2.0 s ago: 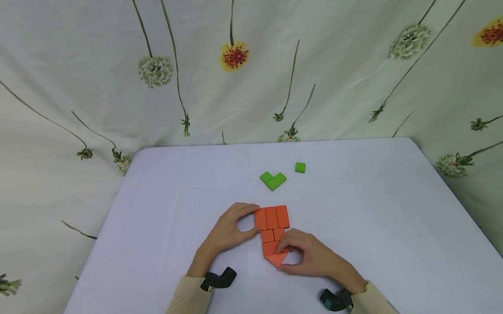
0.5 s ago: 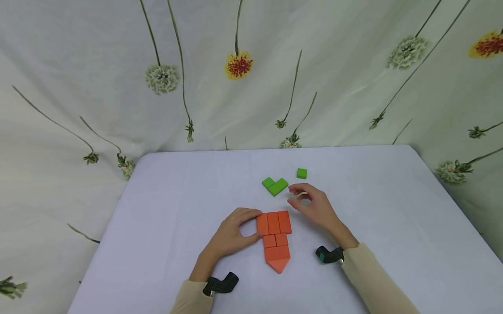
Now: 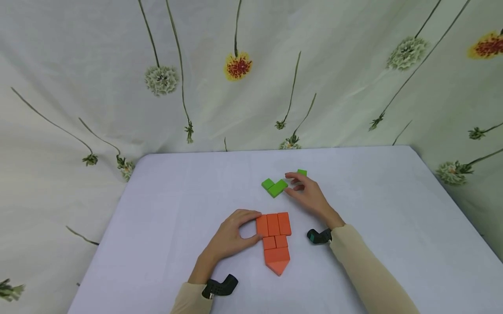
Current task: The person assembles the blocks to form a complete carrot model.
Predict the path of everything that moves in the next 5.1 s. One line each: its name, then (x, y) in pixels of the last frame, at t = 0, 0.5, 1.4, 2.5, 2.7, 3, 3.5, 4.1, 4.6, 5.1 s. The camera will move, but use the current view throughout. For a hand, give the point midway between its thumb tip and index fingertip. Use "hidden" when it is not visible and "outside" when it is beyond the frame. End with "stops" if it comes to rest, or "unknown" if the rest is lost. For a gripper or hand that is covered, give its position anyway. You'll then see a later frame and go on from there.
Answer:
long green rectangular block: (277, 188) (278, 187) (281, 192) (273, 207) stops
right hand: (275, 183) (271, 184) (277, 190) (269, 206) (268, 207) (268, 207) (268, 208) (270, 201) (284, 181) (294, 172)

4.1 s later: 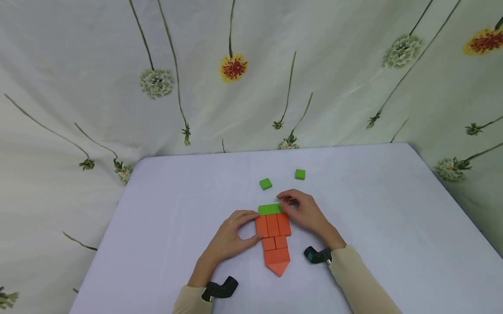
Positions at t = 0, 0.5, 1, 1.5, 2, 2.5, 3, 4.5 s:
small green square block: (300, 174) (300, 174) (301, 174) (300, 176) (295, 179) (287, 187) (282, 197) (280, 202)
right hand: (269, 202) (282, 181) (292, 172) (290, 176) (286, 179) (277, 189) (272, 199) (269, 185)

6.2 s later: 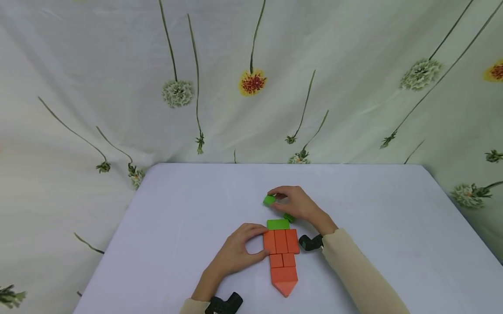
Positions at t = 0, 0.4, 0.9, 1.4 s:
small green square block: (270, 201) (267, 206) (264, 214) (264, 217)
right hand: (261, 200) (257, 205) (255, 213) (255, 215)

